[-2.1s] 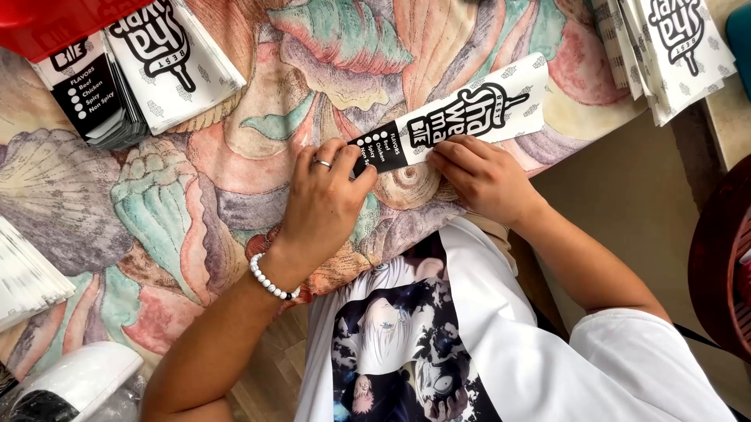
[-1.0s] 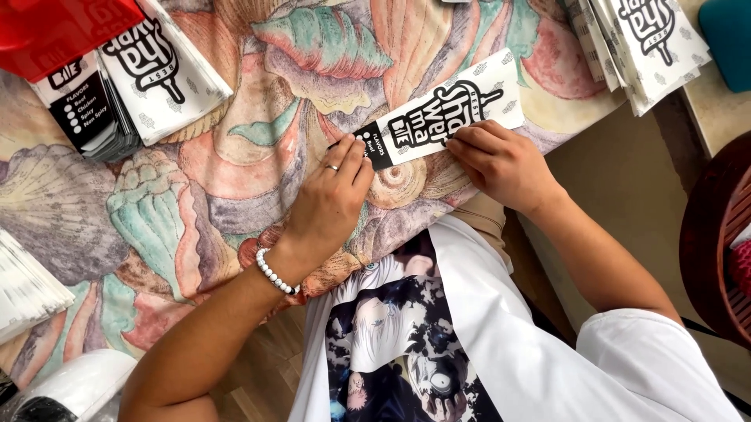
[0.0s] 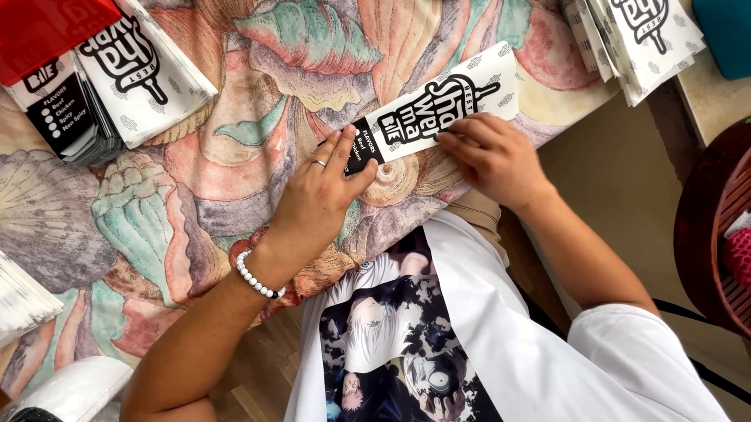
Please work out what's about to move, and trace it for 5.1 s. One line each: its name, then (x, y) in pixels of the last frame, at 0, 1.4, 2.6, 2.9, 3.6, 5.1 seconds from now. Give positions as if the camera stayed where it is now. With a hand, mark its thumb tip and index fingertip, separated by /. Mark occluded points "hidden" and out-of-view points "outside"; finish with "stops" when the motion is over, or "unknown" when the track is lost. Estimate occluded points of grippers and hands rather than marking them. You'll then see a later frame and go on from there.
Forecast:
left hand: (339, 176)/(370, 168) (345, 180)/(389, 159) (337, 177)/(372, 160) (333, 179)/(382, 159) (335, 181)/(378, 154) (324, 185)/(388, 158)
right hand: (445, 145)/(443, 143) (450, 144)/(436, 136) (499, 122)/(488, 120) (495, 135)/(478, 126) (527, 118)/(500, 120) (475, 141)/(450, 128)

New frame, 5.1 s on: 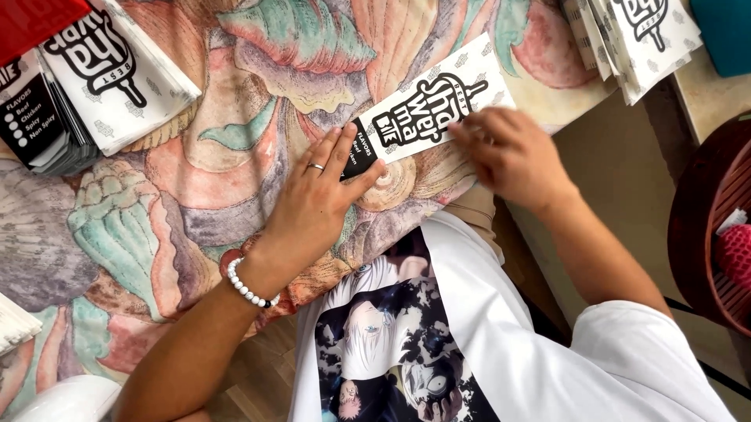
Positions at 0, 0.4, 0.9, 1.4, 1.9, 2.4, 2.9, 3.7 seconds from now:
folded black-and-white shawarma wrapper: (415, 117) (417, 118) (431, 124) (451, 133) (560, 143) (529, 138) outside outside
left hand: (317, 191)/(384, 162) (328, 173)/(337, 163) (357, 140)/(349, 138) (327, 130)/(334, 131) (481, 126)/(457, 121) (423, 91)/(411, 121) outside outside
right hand: (472, 142)/(447, 129) (494, 145)/(480, 138) (486, 145)/(482, 133) (501, 125)/(511, 129) (503, 146)/(525, 112) (553, 141)/(566, 154) outside outside

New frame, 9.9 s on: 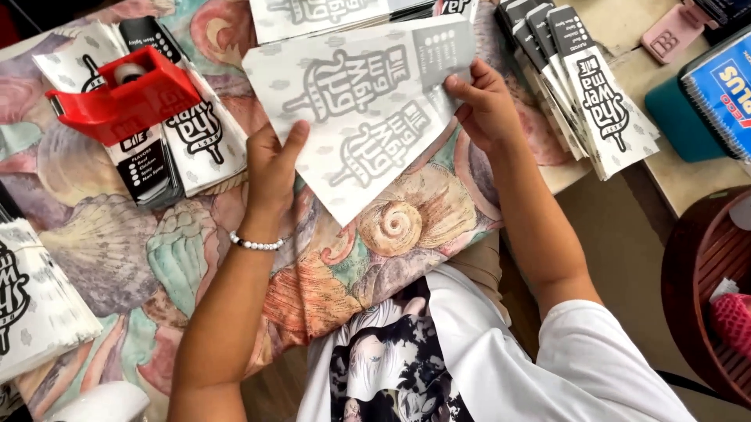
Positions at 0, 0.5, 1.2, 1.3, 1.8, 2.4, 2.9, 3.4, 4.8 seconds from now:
unfolded printed shawarma wrapper sheet: (364, 111) (373, 112) (375, 110) (376, 108) (369, 113) (373, 114) (382, 114) (377, 116) (415, 203)
left hand: (304, 125)/(305, 113) (309, 128)/(298, 101) (311, 127)/(309, 108) (314, 129)/(312, 110) (320, 131)/(319, 118) (310, 129)/(306, 110) (316, 130)/(312, 113) (319, 131)/(314, 115) (346, 153)/(348, 146)
right hand: (446, 85)/(445, 67) (447, 95)/(444, 81) (449, 97)/(452, 75) (451, 99)/(457, 66) (413, 79)/(416, 65) (417, 104)/(436, 54) (441, 122)/(449, 78) (412, 87)/(424, 58) (411, 147)/(409, 146)

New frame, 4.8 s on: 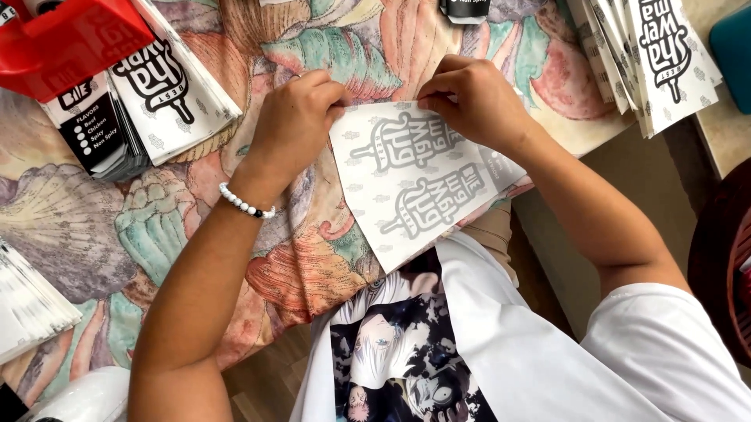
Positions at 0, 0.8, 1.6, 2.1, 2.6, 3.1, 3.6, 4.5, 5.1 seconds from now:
left hand: (343, 109)/(345, 101) (346, 115)/(361, 105) (366, 113)/(349, 122) (313, 108)/(314, 113) (358, 148)/(376, 111) (359, 150)/(375, 112) (361, 146)/(376, 112) (373, 146)/(408, 110) (377, 144)/(406, 111)
right hand: (421, 101)/(419, 99) (439, 109)/(402, 102) (436, 113)/(386, 110) (440, 108)/(384, 109) (452, 110)/(415, 109) (528, 92)/(484, 93) (511, 103)/(457, 91) (505, 110)/(459, 99) (498, 101)/(497, 92)

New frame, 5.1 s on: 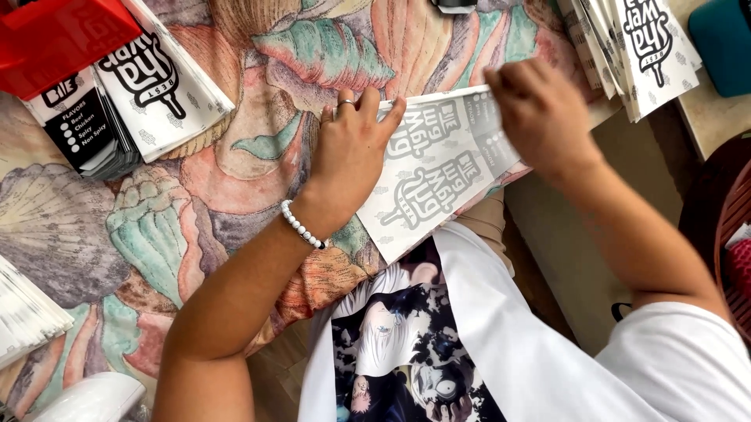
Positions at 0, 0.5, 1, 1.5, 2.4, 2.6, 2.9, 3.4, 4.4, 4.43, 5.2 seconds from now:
unfolded printed shawarma wrapper sheet: (422, 161) (420, 165) (425, 164) (419, 163) (418, 160) (422, 162) (415, 163) (421, 162) (419, 163) (419, 163) (475, 56)
left hand: (370, 135)/(397, 102) (366, 124)/(381, 112) (356, 128)/(378, 112) (339, 126)/(359, 115) (351, 130)/(367, 110) (359, 135)/(378, 113) (351, 132)/(364, 110) (371, 139)/(377, 111) (424, 119)/(426, 84) (424, 119)/(427, 83) (423, 81)/(418, 57)
right hand: (487, 88)/(486, 79) (473, 104)/(470, 97) (405, 121)/(405, 121) (493, 96)/(489, 97) (473, 107)/(470, 108) (406, 123)/(401, 119) (464, 110)/(456, 100) (389, 124)/(386, 111) (494, 99)/(488, 89) (495, 99)/(488, 88) (540, 95)/(566, 19)

